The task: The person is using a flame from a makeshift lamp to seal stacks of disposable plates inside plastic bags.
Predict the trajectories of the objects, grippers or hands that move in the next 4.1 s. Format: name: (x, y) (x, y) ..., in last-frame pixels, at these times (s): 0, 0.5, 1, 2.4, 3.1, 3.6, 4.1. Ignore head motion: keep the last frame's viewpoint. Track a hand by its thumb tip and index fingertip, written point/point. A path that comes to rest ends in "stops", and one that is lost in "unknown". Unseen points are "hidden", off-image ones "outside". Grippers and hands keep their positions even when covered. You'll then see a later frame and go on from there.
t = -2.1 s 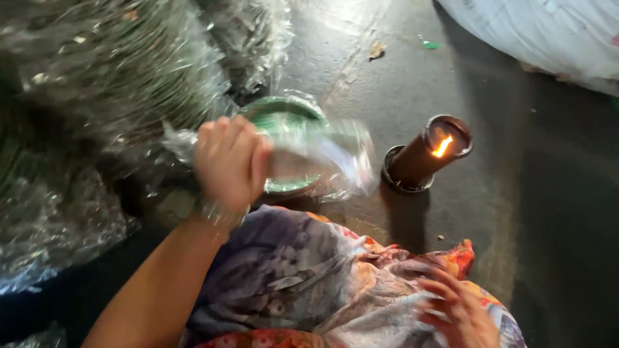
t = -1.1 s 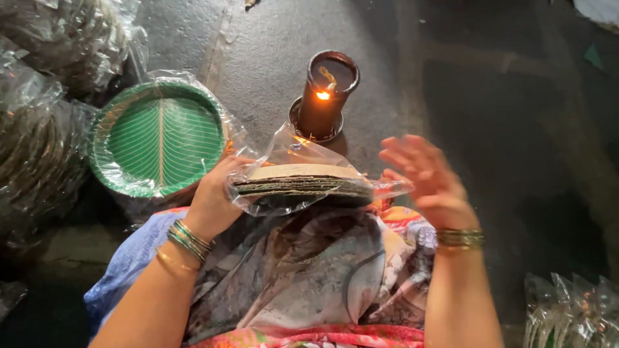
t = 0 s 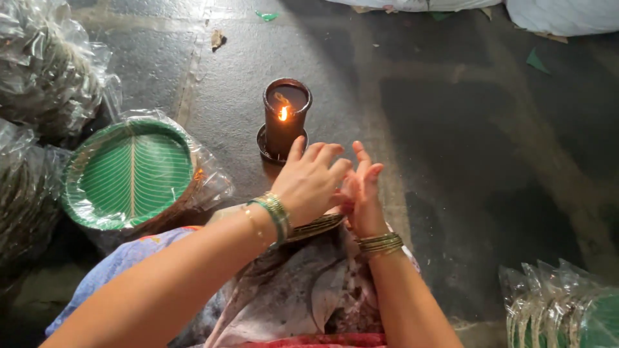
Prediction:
stack of green plates in a clear plastic bag: (311, 222) (288, 201) (272, 184) (242, 208) (287, 172) (281, 181) (286, 227)
left hand: (342, 190)/(344, 165) (295, 164)/(289, 167) (257, 238)/(225, 177) (262, 250)/(263, 240) (264, 200)/(252, 180) (244, 218)/(241, 186) (297, 280)/(311, 254)
right hand: (385, 167)/(358, 141) (316, 178)/(317, 174) (307, 133)/(313, 131) (282, 250)/(285, 221) (298, 114)/(304, 112) (316, 140)/(321, 136) (398, 240)/(404, 213)

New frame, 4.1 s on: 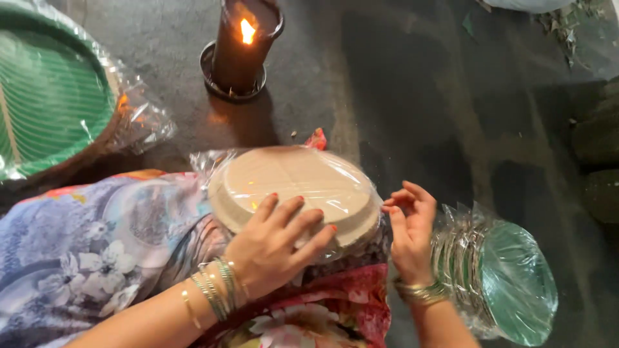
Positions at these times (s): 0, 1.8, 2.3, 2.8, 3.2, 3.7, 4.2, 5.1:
stack of green plates in a clear plastic bag: (44, 97) (28, 57) (19, 181) (267, 151) (273, 160) (265, 166) (270, 158) (289, 167)
left hand: (311, 257)/(332, 230) outside outside (210, 226)/(168, 130) (205, 170)/(212, 128) (209, 184)/(206, 127) (171, 198)/(136, 183) (333, 115)/(321, 118)
right hand: (393, 209)/(405, 183) (392, 190)/(395, 168) (352, 204)/(336, 183) (349, 156)/(360, 128) (399, 168)/(389, 152) (382, 158)/(374, 119) (402, 136)/(380, 129) (339, 149)/(348, 118)

